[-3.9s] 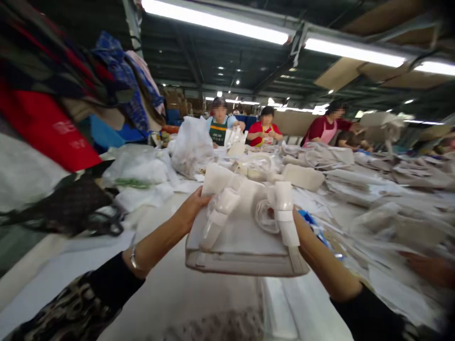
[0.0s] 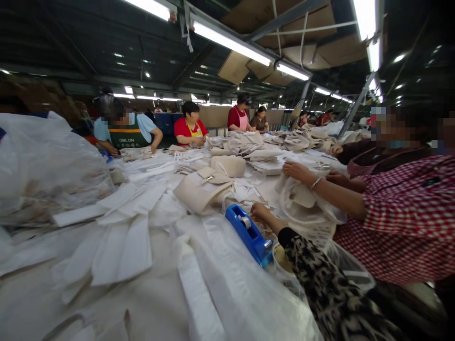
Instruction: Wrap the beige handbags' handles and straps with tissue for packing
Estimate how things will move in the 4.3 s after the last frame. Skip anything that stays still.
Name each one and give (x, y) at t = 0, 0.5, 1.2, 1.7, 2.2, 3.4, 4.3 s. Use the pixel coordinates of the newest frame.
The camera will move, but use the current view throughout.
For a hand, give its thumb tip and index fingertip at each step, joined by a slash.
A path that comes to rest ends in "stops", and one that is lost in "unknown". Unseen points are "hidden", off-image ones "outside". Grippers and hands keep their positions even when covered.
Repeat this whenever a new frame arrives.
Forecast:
small brown hang tag on a string: hidden hidden (164, 296) outside outside hidden (82, 299)

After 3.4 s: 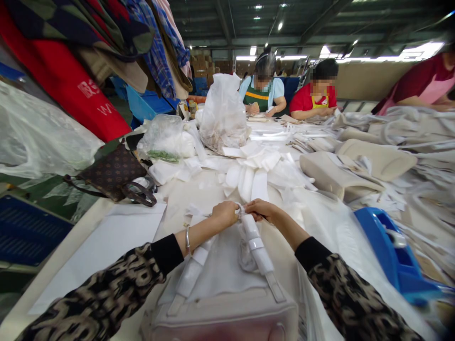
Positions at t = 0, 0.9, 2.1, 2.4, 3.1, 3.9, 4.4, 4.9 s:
beige handbag with tissue-wrapped straps: (224, 282) (224, 282) (224, 282) (226, 275) (231, 258) (216, 272) (221, 266) (232, 269)
small brown hang tag on a string: hidden (256, 197) (264, 204) (274, 207) hidden hidden hidden hidden
left hand: (237, 218)/(240, 216) (241, 199)/(240, 201) (251, 214)/(256, 216) unknown
right hand: (244, 213)/(247, 215) (252, 203)/(252, 204) (265, 202)/(262, 202) (275, 207)/(275, 209) (275, 248)/(270, 241) (191, 303)/(196, 269) (187, 297)/(194, 271) (215, 261)/(208, 272)

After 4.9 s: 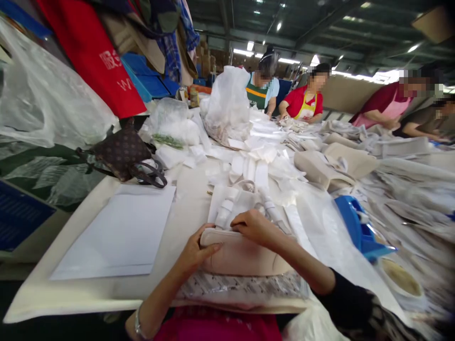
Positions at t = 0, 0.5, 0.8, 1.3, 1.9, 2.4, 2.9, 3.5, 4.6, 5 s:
beige handbag with tissue-wrapped straps: (245, 237) (244, 236) (245, 237) (242, 237) (236, 232) (240, 231) (241, 230) (237, 241) (233, 245) (235, 245)
left hand: (221, 246)/(216, 230) (220, 243)/(214, 225) (220, 243)/(215, 229) (213, 234)/(207, 224) (208, 233)/(202, 224) (209, 235)/(205, 225) (217, 219)/(214, 222) (209, 229)/(201, 221) (226, 201)/(218, 187) (234, 192)/(242, 183)
right hand: (237, 226)/(232, 235) (241, 225)/(234, 229) (244, 227)/(237, 231) (301, 231)/(280, 227) (278, 233)/(276, 216) (272, 236)/(272, 223) (267, 225)/(269, 227) (261, 228)/(263, 231) (240, 221)/(230, 219) (232, 220)/(227, 214)

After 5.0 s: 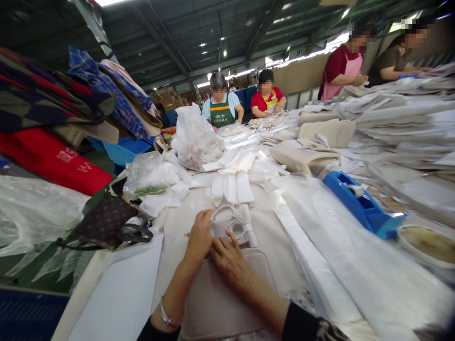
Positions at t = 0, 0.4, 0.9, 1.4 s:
beige handbag with tissue-wrapped straps: (226, 282) (238, 256) (236, 260) hidden
left hand: (208, 223)/(215, 209) (228, 213)/(233, 217) (231, 219)/(235, 218) unknown
right hand: (214, 253)/(208, 249) (217, 254)/(216, 255) (216, 256)/(215, 253) (319, 186)/(306, 184)

